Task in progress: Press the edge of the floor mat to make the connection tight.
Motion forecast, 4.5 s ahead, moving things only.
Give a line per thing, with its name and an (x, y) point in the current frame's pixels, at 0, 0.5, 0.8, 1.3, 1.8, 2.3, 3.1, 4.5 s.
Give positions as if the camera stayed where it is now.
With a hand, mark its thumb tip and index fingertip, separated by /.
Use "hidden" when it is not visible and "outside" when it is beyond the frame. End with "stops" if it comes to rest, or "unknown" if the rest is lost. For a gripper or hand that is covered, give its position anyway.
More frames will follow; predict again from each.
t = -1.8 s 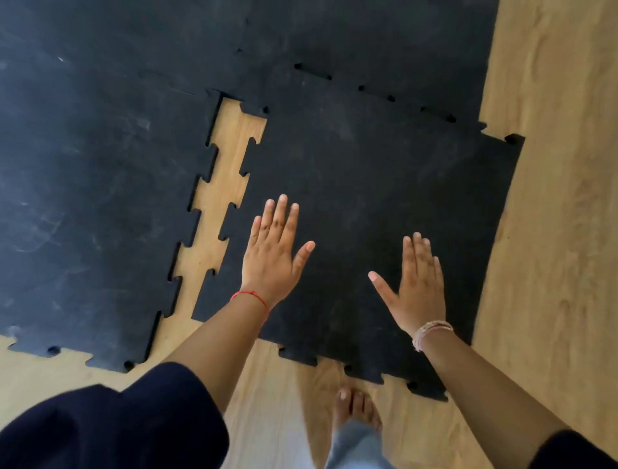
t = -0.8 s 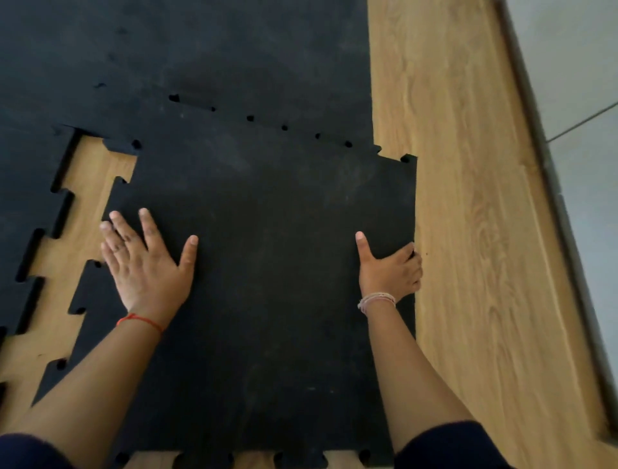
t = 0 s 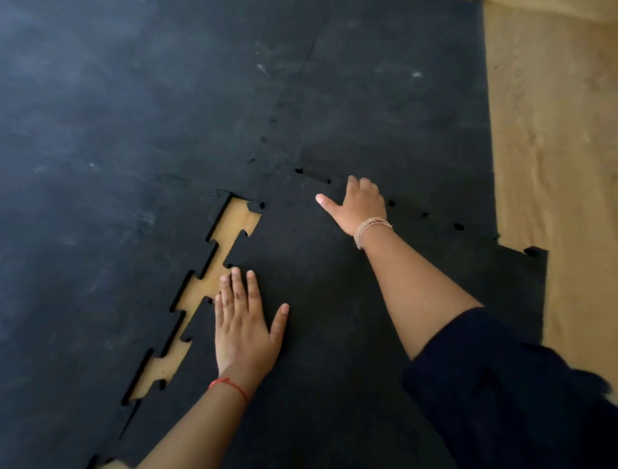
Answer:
black interlocking floor mat: (348, 334) (346, 333) (341, 346) (334, 343) (326, 363) (309, 358) (272, 366) (325, 367)
left hand: (283, 301)/(242, 268) (250, 324)/(204, 295) (250, 324)/(209, 298) (201, 347)/(147, 331) (207, 408)/(159, 384) outside (157, 459)/(103, 444) (147, 451)/(94, 461)
right hand: (321, 193)/(353, 179) (295, 149)/(317, 159) (257, 215)/(281, 189) (238, 199)/(275, 180) (206, 287)/(217, 240) (161, 395)/(185, 358) (58, 350)/(108, 320) (239, 217)/(270, 193)

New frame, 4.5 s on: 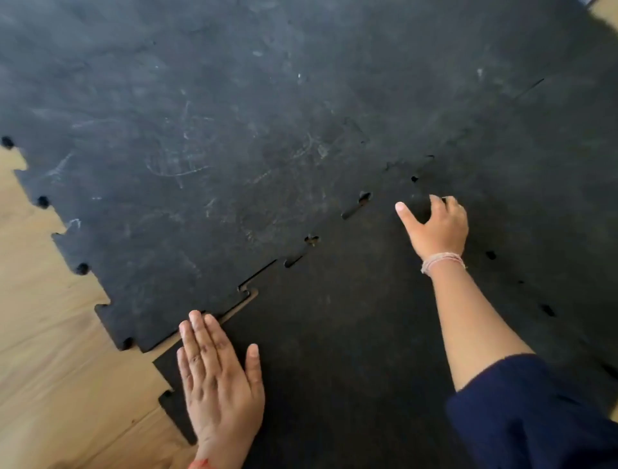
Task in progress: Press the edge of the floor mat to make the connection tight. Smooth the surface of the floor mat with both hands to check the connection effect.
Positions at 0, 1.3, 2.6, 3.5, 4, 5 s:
black interlocking floor mat: (415, 382) (402, 393) (407, 371) (390, 384) (375, 390) (378, 355)
left hand: (253, 342)/(205, 318) (289, 354)/(261, 310) (232, 355)/(196, 325) (265, 348)/(262, 302) (309, 285)/(302, 248) (337, 268)/(331, 234)
right hand: (401, 203)/(434, 199) (402, 214)/(454, 208) (250, 337)/(260, 280) (286, 303)/(324, 265) (326, 260)/(354, 228) (369, 237)/(387, 211)

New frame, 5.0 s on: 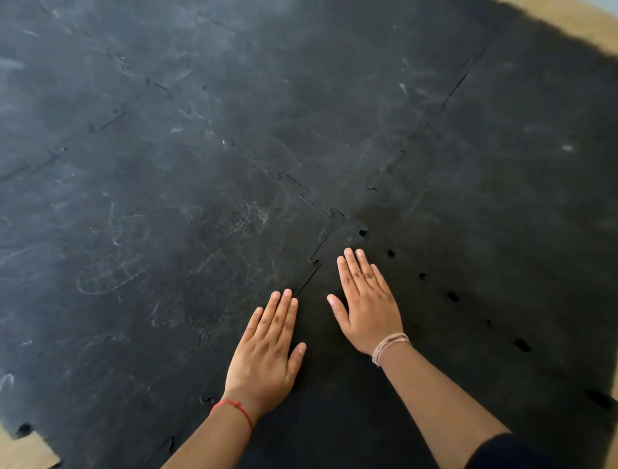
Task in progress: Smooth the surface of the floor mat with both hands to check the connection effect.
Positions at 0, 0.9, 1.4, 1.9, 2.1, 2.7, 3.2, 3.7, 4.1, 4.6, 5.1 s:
left hand: (303, 341)/(291, 301) (283, 441)/(264, 384) (342, 288)/(335, 250) (357, 251)/(352, 217) (336, 287)/(316, 250) (321, 289)/(295, 258) (323, 290)/(298, 260) (331, 271)/(319, 232) (378, 277)/(380, 244) (388, 287)/(385, 251) (429, 322)/(423, 278)
right hand: (331, 293)/(343, 258) (342, 447)/(377, 394) (346, 293)/(380, 253) (351, 288)/(375, 254) (351, 286)/(380, 250) (332, 240)/(353, 209) (329, 240)/(336, 212) (350, 278)/(377, 245) (382, 284)/(427, 274) (431, 302)/(480, 292) (436, 323)/(466, 301)

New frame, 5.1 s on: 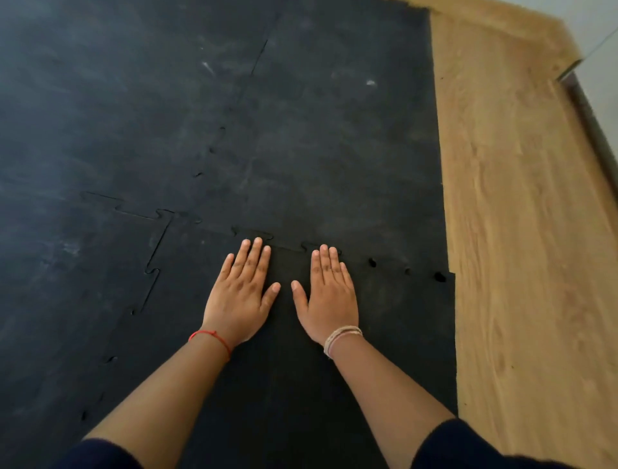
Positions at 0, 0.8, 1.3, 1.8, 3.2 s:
left hand: (279, 281)/(265, 242) (345, 297)/(336, 256) (372, 301)/(368, 264) (384, 301)/(383, 264) (284, 381)/(256, 319)
right hand: (294, 278)/(317, 246) (348, 302)/(378, 264) (392, 315)/(439, 289) (400, 303)/(437, 279) (335, 361)/(378, 306)

